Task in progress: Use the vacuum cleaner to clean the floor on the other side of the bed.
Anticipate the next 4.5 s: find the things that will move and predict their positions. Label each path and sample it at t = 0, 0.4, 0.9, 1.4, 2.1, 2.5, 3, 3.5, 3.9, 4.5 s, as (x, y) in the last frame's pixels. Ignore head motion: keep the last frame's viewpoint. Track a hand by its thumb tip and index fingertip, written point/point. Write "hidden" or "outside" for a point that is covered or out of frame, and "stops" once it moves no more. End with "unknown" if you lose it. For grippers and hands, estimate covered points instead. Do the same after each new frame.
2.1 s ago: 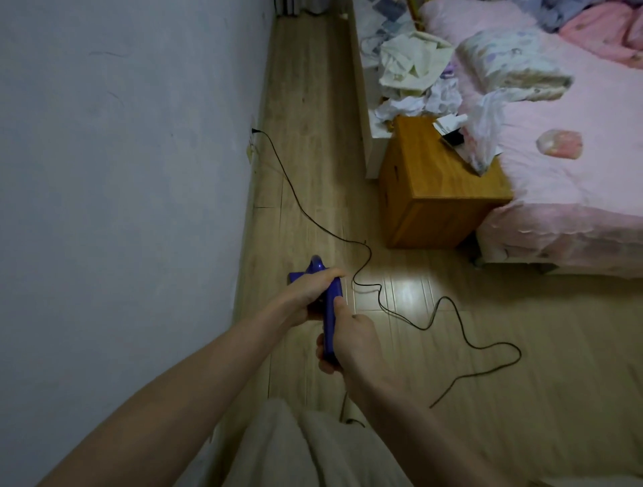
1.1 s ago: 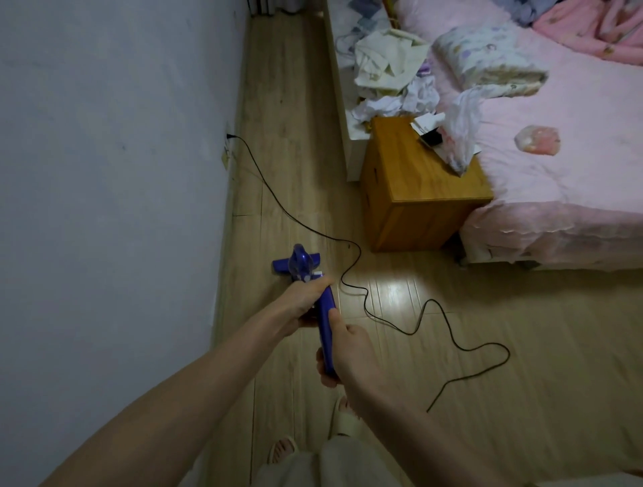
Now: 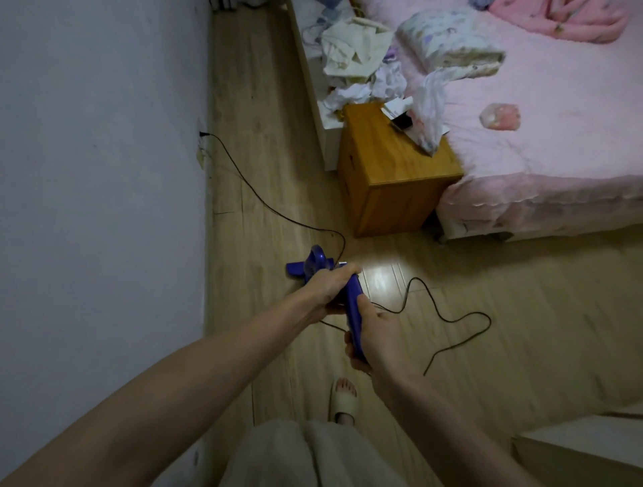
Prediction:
blue corded stick vacuum cleaner: (351, 286) (347, 255) (360, 241) (355, 231) (365, 247) (360, 246) (351, 231) (346, 204) (300, 163) (252, 153)
left hand: (359, 274)/(355, 285) (362, 242)/(353, 260) (370, 233)/(361, 247) (371, 219)/(360, 237) (371, 238)/(364, 254) (363, 236)/(361, 249) (354, 220)/(352, 237) (336, 195)/(341, 212) (298, 156)/(297, 166) (258, 145)/(259, 160)
right hand: (362, 295)/(347, 318) (358, 261)/(347, 279) (374, 242)/(363, 258) (365, 234)/(353, 252) (374, 246)/(365, 268) (366, 249)/(358, 273) (355, 230)/(351, 252) (356, 193)/(363, 217) (305, 152)/(307, 179) (252, 149)/(252, 166)

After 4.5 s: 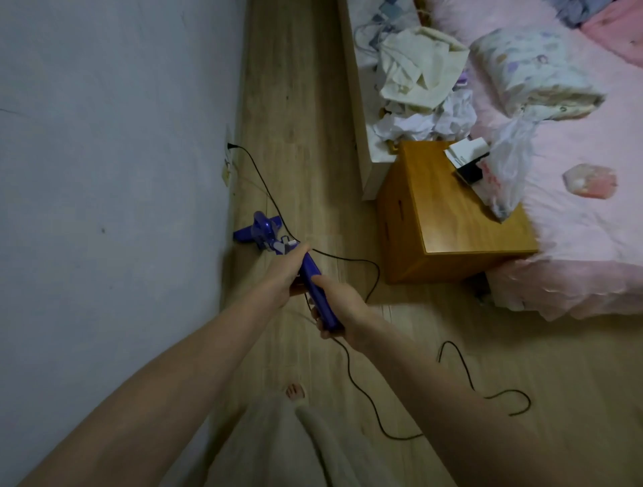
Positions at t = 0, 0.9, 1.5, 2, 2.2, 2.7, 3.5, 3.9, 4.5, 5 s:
blue corded stick vacuum cleaner: (307, 265) (379, 360) (334, 292) (312, 236) (332, 227) (416, 223) (431, 259) (439, 259) (430, 247) (444, 330)
left hand: (314, 247)/(312, 260) (378, 333)/(375, 344) (339, 273)/(334, 288) (319, 223)/(313, 232) (337, 214)/(330, 225) (416, 205)/(410, 215) (435, 247)/(428, 260) (443, 249)/(433, 261) (433, 240)/(427, 250) (450, 308)/(437, 311)
right hand: (313, 276)/(309, 297) (403, 386)/(396, 412) (345, 306)/(342, 330) (318, 239)/(316, 266) (341, 229)/(337, 257) (434, 237)/(416, 266) (443, 268)/(433, 290) (455, 266)/(440, 288) (442, 254)/(433, 274) (463, 363)/(447, 379)

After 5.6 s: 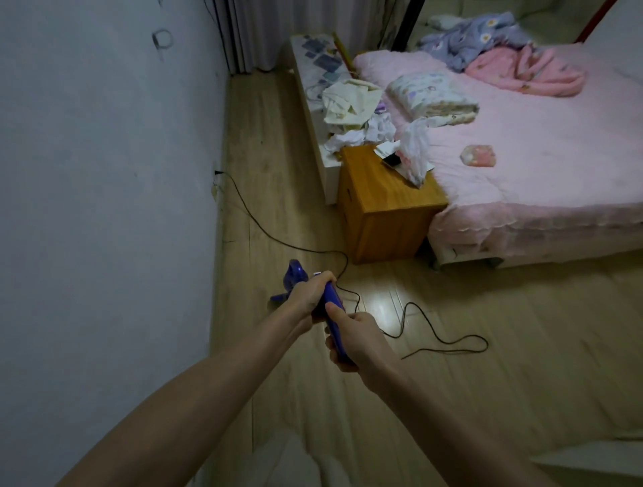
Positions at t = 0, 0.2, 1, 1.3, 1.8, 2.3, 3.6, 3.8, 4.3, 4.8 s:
blue corded stick vacuum cleaner: (330, 293) (340, 337) (309, 329) (306, 319) (312, 324) (313, 319) (346, 287) (369, 277) (335, 245) (296, 205)
left hand: (339, 282)/(336, 291) (346, 324)/(344, 332) (316, 316)/(316, 325) (313, 306)/(315, 313) (318, 309)/(319, 319) (319, 304)/(321, 316) (347, 279)/(346, 289) (368, 270)/(363, 279) (334, 238)/(333, 249) (297, 199)/(297, 209)
right hand: (328, 303)/(323, 321) (342, 349)/(336, 373) (306, 339)/(306, 353) (305, 330)/(302, 348) (312, 333)/(308, 350) (313, 330)/(309, 348) (353, 289)/(352, 306) (379, 279)/(382, 297) (341, 248)/(344, 262) (299, 202)/(304, 220)

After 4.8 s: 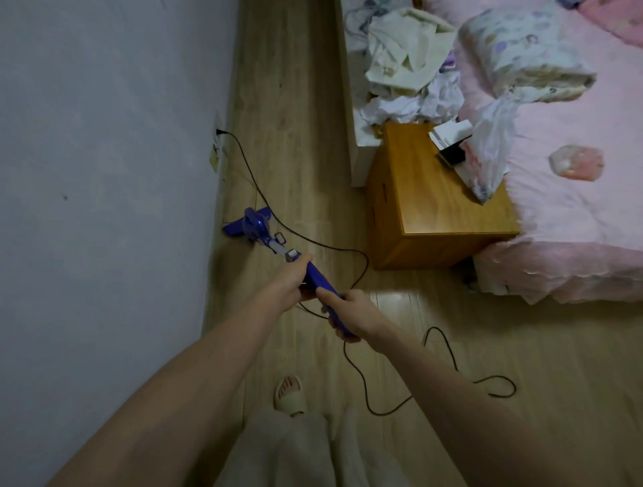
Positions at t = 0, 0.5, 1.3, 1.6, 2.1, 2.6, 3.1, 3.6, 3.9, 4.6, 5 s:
blue corded stick vacuum cleaner: (311, 273) (353, 301) (315, 268) (272, 231) (249, 216) (249, 208) (308, 234) (367, 242) (372, 197) (352, 158) (358, 178)
left hand: (314, 258)/(312, 267) (353, 285)/(355, 293) (321, 254)/(323, 265) (281, 220)/(284, 228) (260, 207)/(261, 215) (259, 198)/(262, 208) (316, 223)/(319, 233) (371, 227)/(369, 235) (376, 188)/(373, 194) (359, 144)/(357, 169) (364, 165)/(361, 189)
right hand: (317, 286)/(321, 308) (364, 317)/(365, 345) (320, 282)/(320, 304) (271, 241)/(270, 265) (243, 224)/(242, 249) (243, 215)/(244, 239) (301, 250)/(310, 263) (369, 272)/(369, 280) (369, 220)/(369, 227) (354, 155)/(345, 176) (361, 176)/(351, 200)

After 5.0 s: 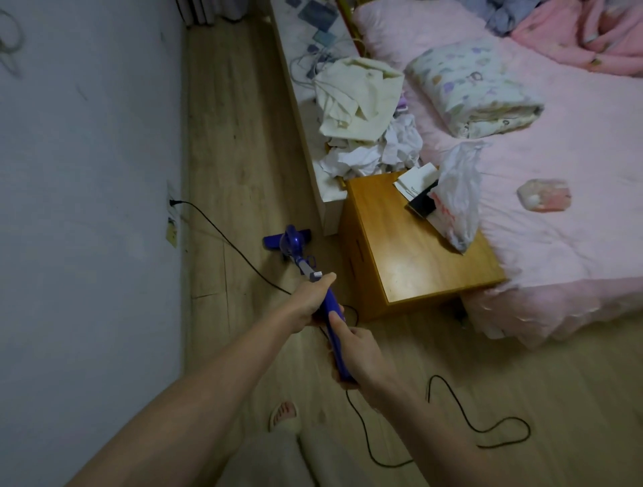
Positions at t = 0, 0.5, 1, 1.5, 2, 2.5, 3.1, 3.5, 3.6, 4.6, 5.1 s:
blue corded stick vacuum cleaner: (329, 298) (379, 408) (360, 308) (329, 242) (336, 259) (412, 285) (371, 231) (307, 184) (300, 179) (366, 221) (348, 194)
left hand: (334, 274)/(335, 296) (385, 377)/(382, 396) (367, 291)/(359, 300) (335, 228)/(329, 237) (341, 246)/(338, 257) (409, 266)/(392, 277) (364, 220)/(364, 227) (307, 175)/(305, 182) (299, 168)/(297, 177) (358, 208)/(359, 216) (342, 184)/(339, 191)
right hand: (332, 311)/(325, 341) (393, 441)/(378, 473) (365, 330)/(351, 359) (330, 245)/(323, 271) (341, 266)/(333, 291) (428, 292)/(439, 323) (380, 231)/(387, 257) (310, 182)/(316, 204) (301, 176)/(306, 200) (377, 221)/(387, 246) (357, 191)/(369, 214)

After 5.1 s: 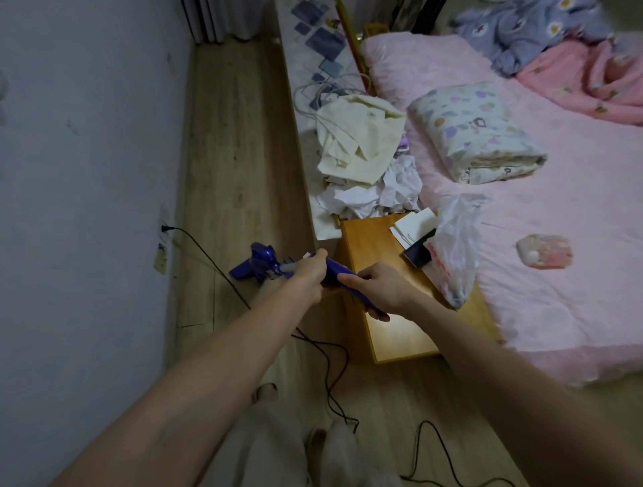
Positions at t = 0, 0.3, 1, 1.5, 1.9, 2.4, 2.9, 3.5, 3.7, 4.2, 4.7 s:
blue corded stick vacuum cleaner: (332, 269) (288, 218) (246, 197) (291, 240) (294, 237) (241, 190) (209, 161) (244, 183) (255, 208) (245, 221) (217, 192)
left hand: (328, 254)/(324, 260) (286, 207)/(287, 217) (246, 188)/(247, 198) (292, 231)/(290, 241) (296, 224)/(289, 233) (244, 180)/(244, 191) (213, 152)/(214, 164) (253, 180)/(253, 187) (268, 204)/(266, 212) (260, 212)/(259, 227) (224, 179)/(225, 190)
right hand: (339, 274)/(351, 297) (292, 216)/(304, 238) (245, 194)/(255, 214) (291, 240)/(304, 266) (297, 238)/(310, 263) (239, 189)/(248, 209) (204, 159)/(212, 178) (241, 181)/(251, 202) (250, 204)/(258, 227) (238, 220)/(243, 245) (209, 194)/(210, 211)

